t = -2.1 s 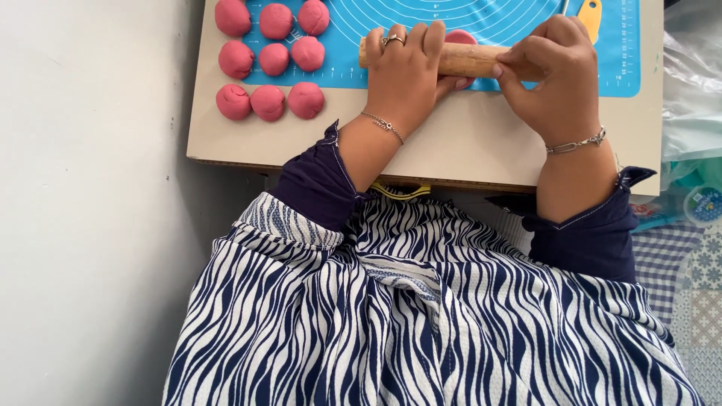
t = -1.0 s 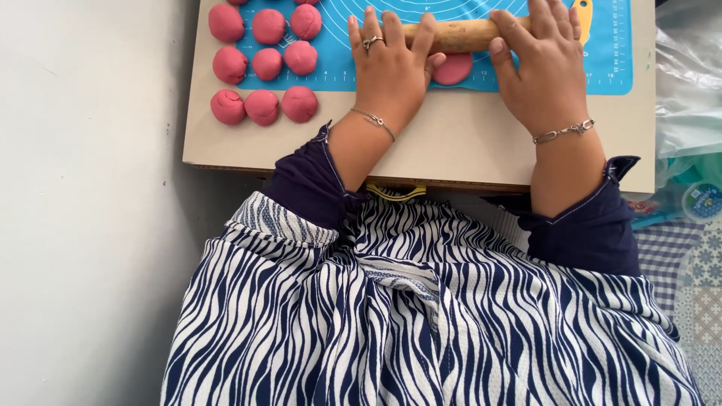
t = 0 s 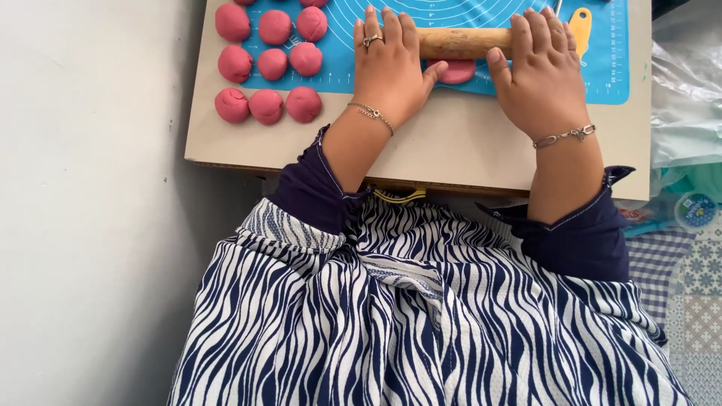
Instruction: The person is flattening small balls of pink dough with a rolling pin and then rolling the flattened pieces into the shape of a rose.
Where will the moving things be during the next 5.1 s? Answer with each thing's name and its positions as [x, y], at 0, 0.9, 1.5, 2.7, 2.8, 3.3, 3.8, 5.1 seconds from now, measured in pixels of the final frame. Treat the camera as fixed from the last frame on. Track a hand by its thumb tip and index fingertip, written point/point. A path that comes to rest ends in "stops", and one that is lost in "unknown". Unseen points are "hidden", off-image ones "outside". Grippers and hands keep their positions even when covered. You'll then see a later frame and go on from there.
wooden rolling pin: [465, 44] [462, 47] [462, 34] [456, 64] [457, 58] [458, 37] [455, 48] [450, 71]
left hand: [445, 63]/[403, 14] [459, 71]/[397, 18] [450, 33]/[403, 13] [452, 78]/[391, 43] [458, 74]/[392, 36] [465, 76]/outside [448, 83]/[399, 34] [441, 109]/[394, 49]
right hand: [495, 55]/[516, 17] [493, 61]/[516, 22] [491, 33]/outside [489, 87]/[510, 45] [486, 71]/[509, 32] [480, 25]/[494, 0] [474, 58]/[474, 26] [471, 104]/[503, 52]

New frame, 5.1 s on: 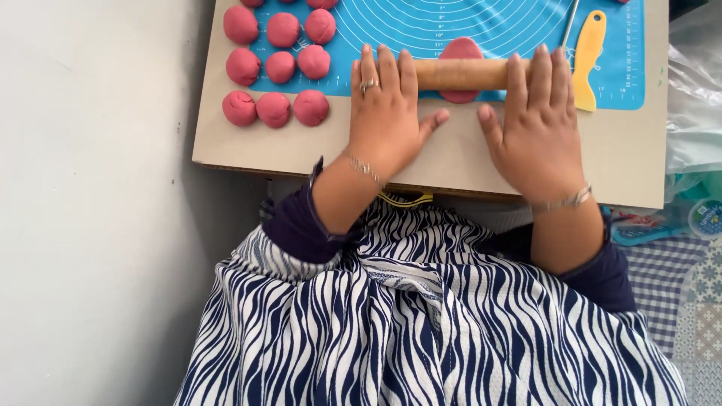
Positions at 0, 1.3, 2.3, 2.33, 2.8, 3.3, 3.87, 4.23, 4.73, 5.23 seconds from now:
wooden rolling pin: [460, 74] [461, 93] [458, 90] [457, 94] [460, 66] [462, 38] [454, 99] [458, 70] [462, 38] [451, 99]
left hand: [450, 112]/[404, 51] [460, 157]/[403, 77] [445, 124]/[401, 67] [445, 135]/[400, 75] [447, 70]/[399, 31] unknown
right hand: [482, 109]/[515, 55] [477, 151]/[518, 91] [485, 140]/[520, 85] [482, 149]/[520, 93] [488, 89]/[525, 39] [494, 17]/outside [475, 165]/[517, 107] [483, 104]/[525, 51] [497, 20]/[515, 13] [476, 153]/[518, 99]

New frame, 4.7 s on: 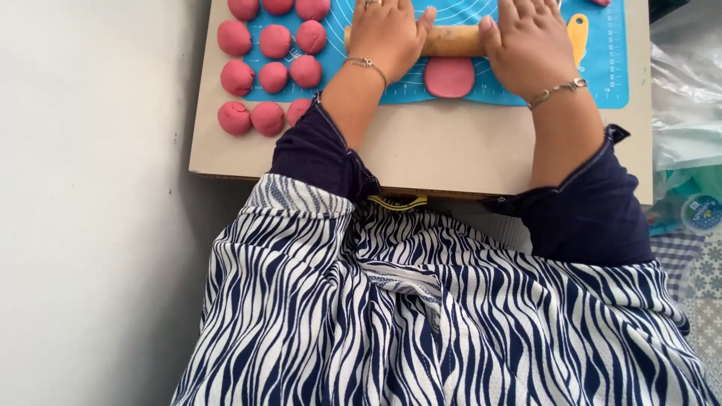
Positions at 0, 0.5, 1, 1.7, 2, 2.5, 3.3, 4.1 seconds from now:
wooden rolling pin: [453, 42] [444, 101] [452, 50] [448, 77] [445, 96] [453, 54] [450, 64] [445, 107]
left hand: [434, 16]/[403, 8] [421, 149]/[392, 89] [431, 37]/[394, 4] [421, 97]/[389, 54] [429, 137]/[386, 82] [433, 47]/[391, 17] [438, 64]/[388, 18] [438, 154]/[391, 102]
right hand: [487, 23]/[504, 16] [471, 153]/[509, 99] [486, 43]/[515, 17] [479, 102]/[514, 55] [469, 144]/[513, 92] [483, 61]/[511, 30] [482, 69]/[515, 27] [473, 162]/[512, 104]

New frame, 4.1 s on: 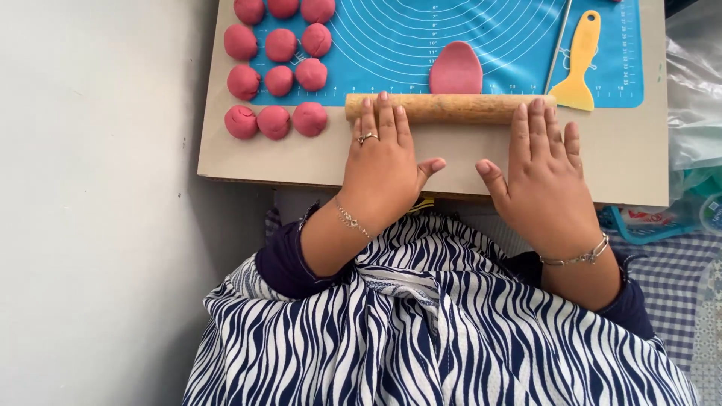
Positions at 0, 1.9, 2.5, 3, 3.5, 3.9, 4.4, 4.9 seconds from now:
wooden rolling pin: [451, 109] [465, 34] [458, 112] [466, 51] [463, 69] [456, 103] [461, 39] [455, 86]
left hand: [444, 157]/[397, 104] outside [458, 173]/[412, 107] [442, 32]/[408, 0] [439, 76]/[405, 36] [443, 155]/[402, 94] [434, 7]/outside [424, 116]/[404, 61]
right hand: [480, 164]/[520, 105] outside [486, 160]/[537, 102] [506, 28]/[539, 8] [499, 78]/[519, 42] [483, 148]/[523, 91] outside/[504, 3] [478, 110]/[513, 60]

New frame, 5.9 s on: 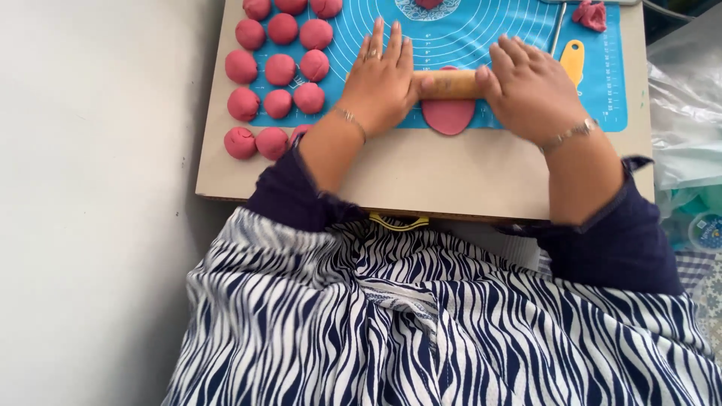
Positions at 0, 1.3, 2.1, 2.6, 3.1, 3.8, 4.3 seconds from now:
wooden rolling pin: [453, 85] [453, 86] [451, 90] [451, 55] [449, 102] [449, 89] [451, 69]
left hand: [430, 81]/[407, 40] [433, 82]/[406, 46] [434, 106]/[411, 60] [426, 20]/[406, 7] [421, 127]/[400, 82] [422, 92]/[394, 52] [420, 42]/[396, 13]
right hand: [481, 75]/[495, 42] [484, 77]/[501, 44] [476, 101]/[505, 52] [478, 18]/outside [467, 133]/[505, 84] [474, 84]/[500, 51] [477, 37]/[492, 16]

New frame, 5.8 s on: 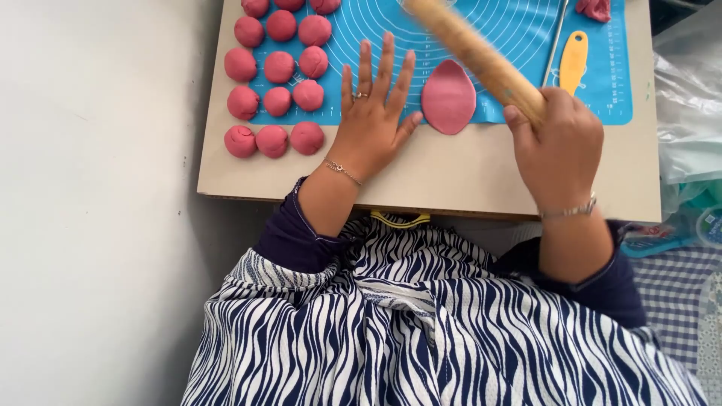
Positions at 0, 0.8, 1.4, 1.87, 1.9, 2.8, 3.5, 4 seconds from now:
wooden rolling pin: [487, 65] [515, 62] [513, 67] [512, 77] stops
left hand: [425, 114]/[413, 59] [430, 152]/[444, 112] [431, 149]/[444, 110] [431, 150]/[444, 112] [431, 150]/[444, 112] [428, 118]/[424, 89] [417, 113]/[423, 86] [425, 126]/[424, 102]
right hand: [510, 109]/[535, 105] [513, 125]/[543, 118] [488, 76]/[503, 48] [446, 74]/[439, 44] [447, 72]/[440, 43] [472, 74]/[466, 66] [463, 99]/[466, 78] [475, 102]/[457, 90]

